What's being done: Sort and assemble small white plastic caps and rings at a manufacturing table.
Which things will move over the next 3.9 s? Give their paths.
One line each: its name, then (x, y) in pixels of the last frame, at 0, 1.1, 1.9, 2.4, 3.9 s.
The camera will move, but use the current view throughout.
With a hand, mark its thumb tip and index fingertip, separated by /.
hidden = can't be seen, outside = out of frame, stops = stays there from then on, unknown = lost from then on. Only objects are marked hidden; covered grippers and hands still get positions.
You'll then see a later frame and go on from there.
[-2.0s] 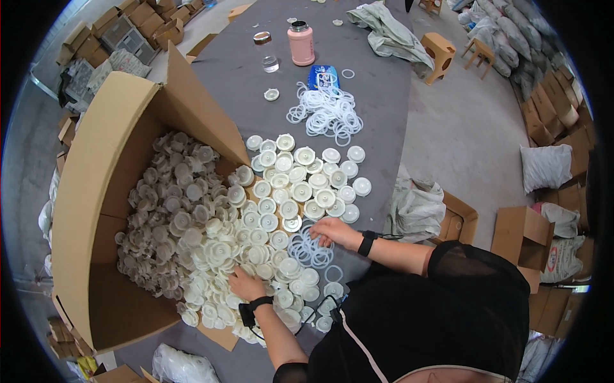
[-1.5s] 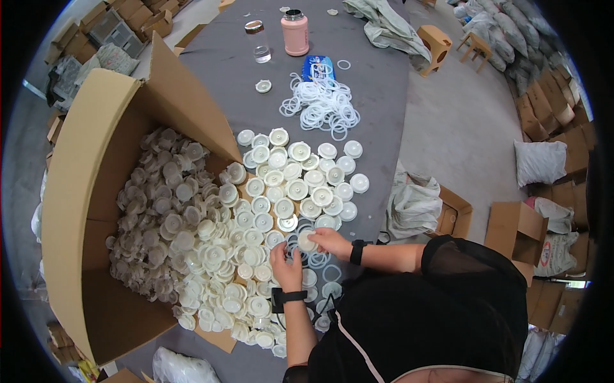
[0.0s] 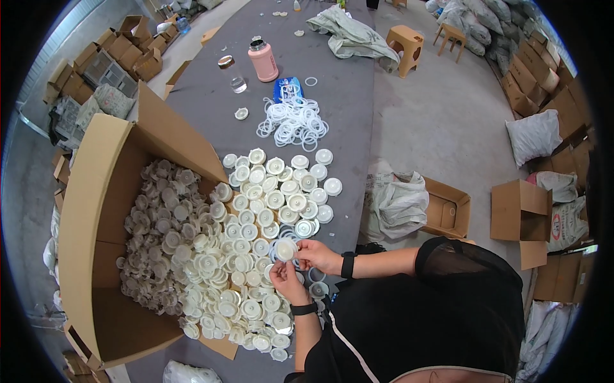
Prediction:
white plastic cap: (285, 249) (301, 272) (289, 166) stops
translucent sealing ring: (283, 252) (299, 274) hidden hidden hidden
white plastic cap: hidden hidden (260, 250) (308, 256) (288, 260)
left hand: (290, 263)/(285, 262) (285, 262)/(289, 267) (261, 258)/(255, 252) (279, 258)/(275, 256) (279, 270)/(282, 273)
right hand: (294, 254)/(293, 254) (287, 261)/(298, 268) (279, 239)/(275, 238) (303, 250)/(302, 248) (292, 253)/(290, 258)

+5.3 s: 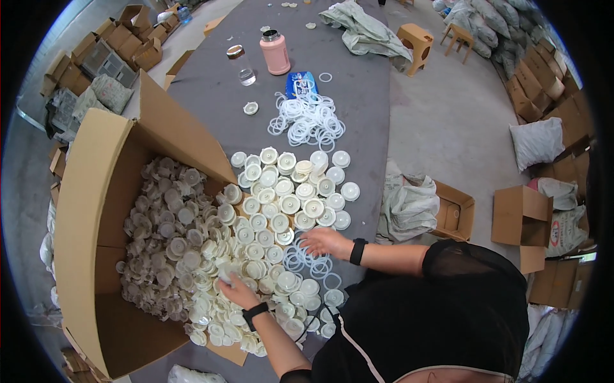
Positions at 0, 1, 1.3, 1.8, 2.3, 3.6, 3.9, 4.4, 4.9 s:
white plastic cap: (227, 274) (318, 253) (320, 261) (306, 258) (304, 262) hidden (291, 146) stops
translucent sealing ring: hidden hidden (290, 258) (302, 259) (307, 267) hidden hidden hidden hidden
white plastic cap: hidden hidden hidden hidden hidden (254, 271) (255, 267) (307, 245) (311, 252)
left hand: (232, 275)/(222, 276) (289, 264)/(286, 263) (289, 262)/(283, 260) (297, 270)/(298, 270) (297, 272)/(299, 265) (260, 273)/(246, 267) (269, 270)/(248, 262) (288, 262)/(280, 260) (282, 264)/(274, 258)
right hand: (309, 231)/(302, 236) (321, 245)/(317, 249) (325, 251)/(323, 257) (319, 254)/(318, 258) (318, 260)/(316, 262) (329, 189)/(321, 195) (306, 237)/(303, 241) (310, 241)/(311, 244) (316, 247)/(317, 250)

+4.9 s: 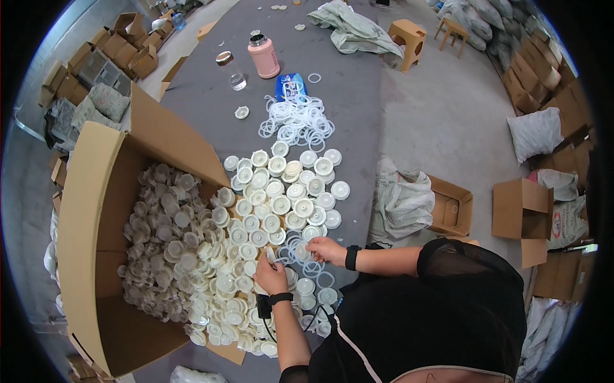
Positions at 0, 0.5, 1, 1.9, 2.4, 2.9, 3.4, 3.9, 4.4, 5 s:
white plastic cap: (302, 251) (308, 255) (309, 255) (296, 261) (289, 261) (301, 279) (304, 254) hidden hidden hidden
translucent sealing ring: (272, 257) (255, 269) (262, 266) (278, 260) (285, 263) (301, 281) (304, 256) hidden hidden hidden
white plastic cap: hidden hidden hidden hidden hidden hidden hidden (245, 277) (310, 238) (301, 249)
left hand: (275, 264)/(268, 258) (259, 274)/(251, 269) (274, 275)/(266, 271) (275, 273)/(277, 271) (279, 276)/(282, 277) (283, 285)/(290, 285) (278, 275)/(274, 274) (250, 285)/(244, 282) (295, 258)/(289, 253) (281, 267)/(282, 267)
right hand: (307, 247)/(308, 250) (311, 252)/(312, 255) (309, 253)/(311, 256) (302, 258)/(303, 260) (304, 265)/(300, 264) (307, 265)/(304, 277) (305, 238)/(306, 250) (306, 244)/(302, 252) (310, 235)/(311, 240) (308, 251)/(308, 252)

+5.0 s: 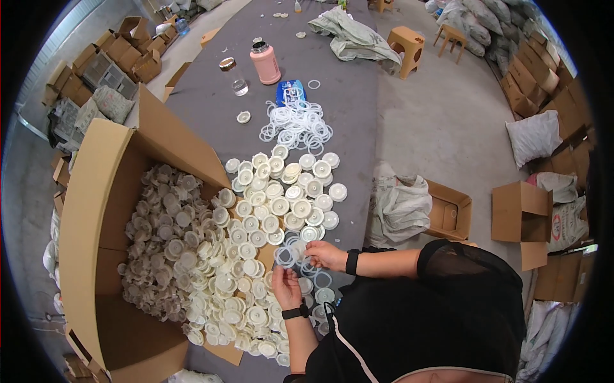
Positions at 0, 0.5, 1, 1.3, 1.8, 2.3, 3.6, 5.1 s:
white plastic cap: (299, 250) (295, 257) (300, 272) (304, 280) (302, 283) hidden (302, 151) (302, 151)
translucent sealing ring: (285, 257) (294, 259) (300, 275) (305, 282) (301, 284) hidden hidden hidden
white plastic cap: hidden hidden hidden hidden hidden (254, 267) (311, 249) (293, 263)
translucent sealing ring: hidden hidden hidden hidden hidden hidden (282, 257) (292, 265)
left hand: (279, 267)/(280, 267) (287, 270)/(287, 271) (285, 276)/(294, 276) (280, 279)/(292, 279) (279, 275)/(287, 280) (261, 268)/(246, 263) (276, 259)/(274, 259) (283, 274)/(286, 271)
right hand: (305, 252)/(306, 253) (303, 259)/(304, 260) (306, 259)/(304, 270) (303, 263)/(305, 279) (291, 264)/(298, 275) (307, 202)/(302, 207) (312, 241)/(310, 245) (303, 255)/(303, 265)

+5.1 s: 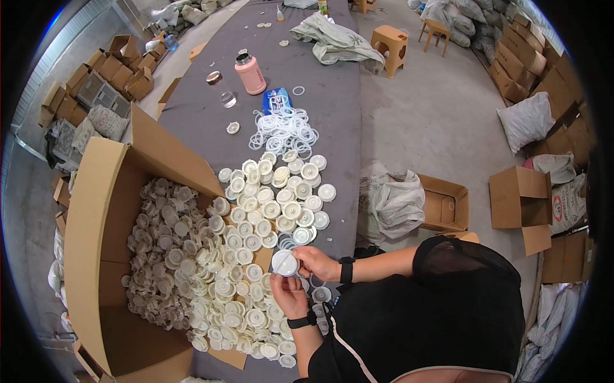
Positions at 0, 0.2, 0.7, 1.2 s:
white plastic cap: (285, 262) (290, 274) (299, 281) hidden
translucent sealing ring: (284, 264) (290, 275) (299, 282) hidden
left hand: (276, 273)/(279, 270) (273, 277)/(281, 276) (278, 274)/(285, 279) (246, 273)/(236, 271)
right hand: (293, 254)/(294, 263) (292, 258)/(294, 273) (287, 266)/(297, 276) (299, 194)/(298, 202)

